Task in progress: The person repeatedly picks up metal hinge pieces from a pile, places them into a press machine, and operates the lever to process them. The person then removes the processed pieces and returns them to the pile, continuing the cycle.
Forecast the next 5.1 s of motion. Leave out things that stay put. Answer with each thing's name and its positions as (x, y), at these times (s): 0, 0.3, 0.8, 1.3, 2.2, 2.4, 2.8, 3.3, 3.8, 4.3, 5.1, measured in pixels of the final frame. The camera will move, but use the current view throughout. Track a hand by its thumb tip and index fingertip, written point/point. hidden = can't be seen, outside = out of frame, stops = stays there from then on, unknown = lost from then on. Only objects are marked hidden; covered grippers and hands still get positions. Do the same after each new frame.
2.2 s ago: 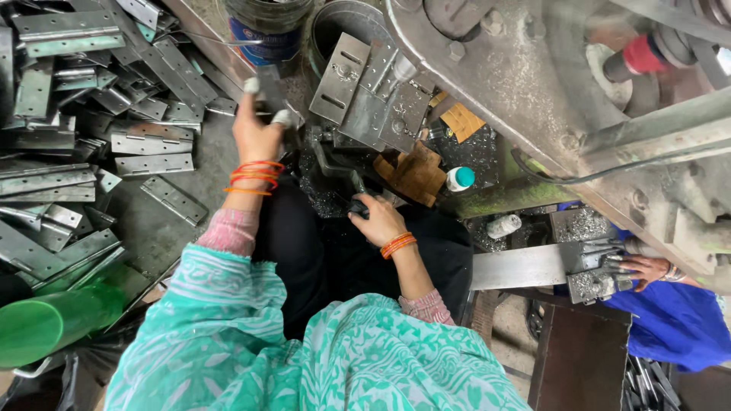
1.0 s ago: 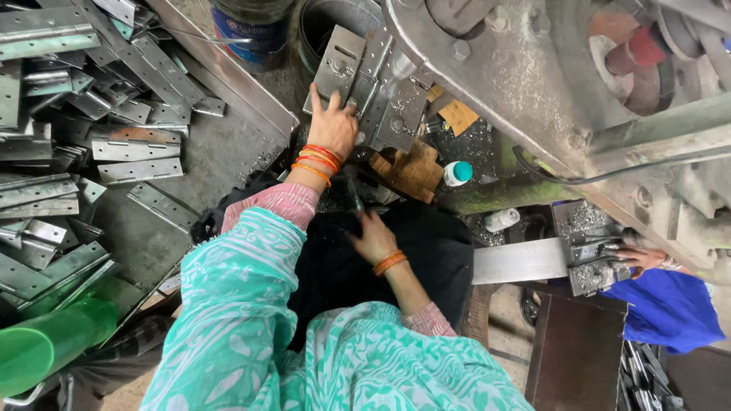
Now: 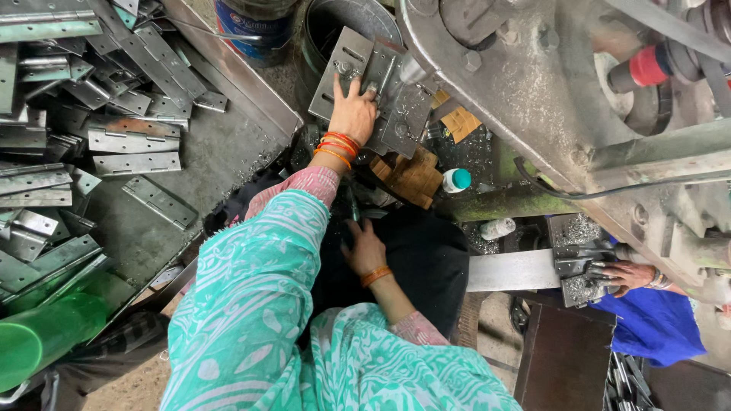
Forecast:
steel hinge with holes: (386, 78) (388, 75) (386, 75) (379, 77) (391, 103) (369, 125) (392, 132) (378, 114) (380, 114) (384, 89) (387, 80)
metal press lever with black grip: (351, 233) (352, 228) (347, 238) (362, 213) (389, 203) (392, 231) (392, 231) (380, 196) (366, 234) (360, 233) (366, 223)
left hand: (375, 110)/(371, 102) (375, 116)/(371, 103) (373, 112)/(368, 101) (375, 107)/(364, 97) (367, 146)/(370, 131) (356, 133)/(357, 123) (351, 122)/(350, 97) (358, 141)/(368, 125) (366, 134)/(363, 130) (371, 126)/(367, 120) (378, 125)/(371, 111)
right hand: (343, 240)/(350, 217) (345, 236)/(350, 212) (339, 249)/(344, 226) (349, 229)/(355, 204) (371, 205)/(381, 187) (391, 178)/(403, 162) (406, 167)/(412, 151) (368, 208)/(375, 181) (354, 244)/(360, 219) (351, 244)/(355, 220) (356, 233)/(361, 211)

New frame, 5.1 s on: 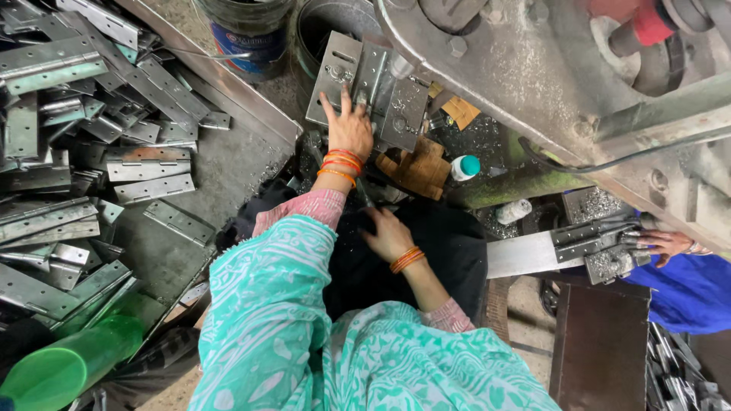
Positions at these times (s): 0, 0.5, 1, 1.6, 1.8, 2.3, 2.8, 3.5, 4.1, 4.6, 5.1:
steel hinge with holes: (179, 223) (179, 223) (179, 223) (164, 234) (183, 234) (282, 141) (365, 89) (361, 79) (356, 95) (360, 88) (366, 86)
metal press lever with black grip: (369, 221) (360, 240) (360, 227) (359, 231) (360, 231) (365, 224) (365, 221) (353, 235) (355, 235) (356, 237) (363, 217)
left hand: (372, 124)/(364, 111) (370, 120)/(362, 108) (227, 190)/(205, 175) (185, 241)/(156, 231) (173, 248)/(144, 239) (270, 143)/(249, 109) (353, 153)/(354, 129) (353, 134)/(348, 131) (355, 129)/(350, 128) (354, 129)/(350, 121) (360, 120)/(356, 117)
right hand: (362, 233)/(365, 210) (355, 253)/(358, 228) (357, 229)/(360, 210) (356, 233)/(359, 214) (355, 232)/(359, 212) (359, 230)/(360, 211) (358, 230)/(362, 206) (349, 246)/(350, 222) (352, 245)/(356, 223) (351, 242)/(352, 218) (359, 226)/(365, 204)

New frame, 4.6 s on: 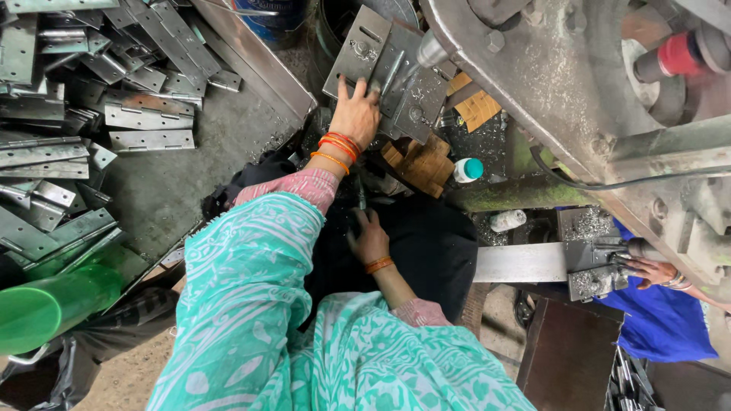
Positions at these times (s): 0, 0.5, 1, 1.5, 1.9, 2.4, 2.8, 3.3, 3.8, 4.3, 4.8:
steel hinge with holes: (391, 76) (396, 76) (395, 75) (403, 68) (402, 66) (390, 99) (387, 104) (391, 131) (395, 116) (389, 98) (390, 92)
metal press lever with black grip: (356, 225) (368, 206) (354, 227) (354, 232) (358, 224) (367, 212) (367, 212) (384, 227) (384, 227) (377, 202) (365, 216)
left hand: (375, 116)/(372, 108) (382, 108)/(378, 105) (383, 112)/(376, 106) (387, 104)/(381, 97) (384, 102)/(380, 97) (372, 142)/(366, 136) (372, 140)/(368, 133) (385, 137)/(376, 126) (369, 110)/(366, 87) (375, 139)/(377, 113) (373, 121)/(370, 117)
right hand: (349, 229)/(355, 206) (362, 214)/(370, 194) (348, 233)/(353, 210) (345, 239)/(351, 217) (351, 232)/(356, 209) (359, 221)/(365, 199) (359, 220)/(367, 198) (393, 180)/(407, 159) (408, 154)/(413, 142) (371, 210)/(381, 184) (356, 227)/(364, 197)

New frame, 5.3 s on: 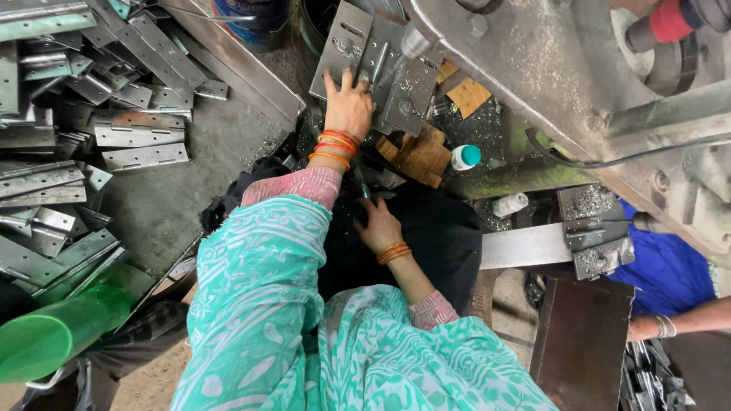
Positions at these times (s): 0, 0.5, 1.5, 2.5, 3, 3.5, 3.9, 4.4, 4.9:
steel hinge with holes: (378, 69) (382, 66) (383, 48) (393, 46) (396, 42) (394, 48) stops
steel hinge with holes: (145, 156) (145, 156) (145, 156) (145, 156) (145, 156) (145, 156) (160, 172) (189, 199) (191, 184)
metal press lever with black grip: (361, 213) (356, 224) (356, 209) (369, 207) (362, 217) (371, 206) (371, 205) (371, 204) (372, 198)
left hand: (369, 103)/(363, 100) (370, 103)/(365, 95) (372, 90)/(366, 78) (377, 91)/(371, 79) (381, 89)/(374, 71) (178, 169)/(175, 158) (180, 179)/(183, 170) (207, 209)/(218, 189) (180, 196)/(190, 180)
right hand: (355, 224)/(359, 202) (349, 228)/(352, 205) (349, 218)/(350, 195) (362, 214)/(368, 193) (356, 227)/(359, 204) (359, 215)/(364, 195) (360, 214)/(366, 194) (360, 212)/(364, 193) (363, 208)/(367, 189)

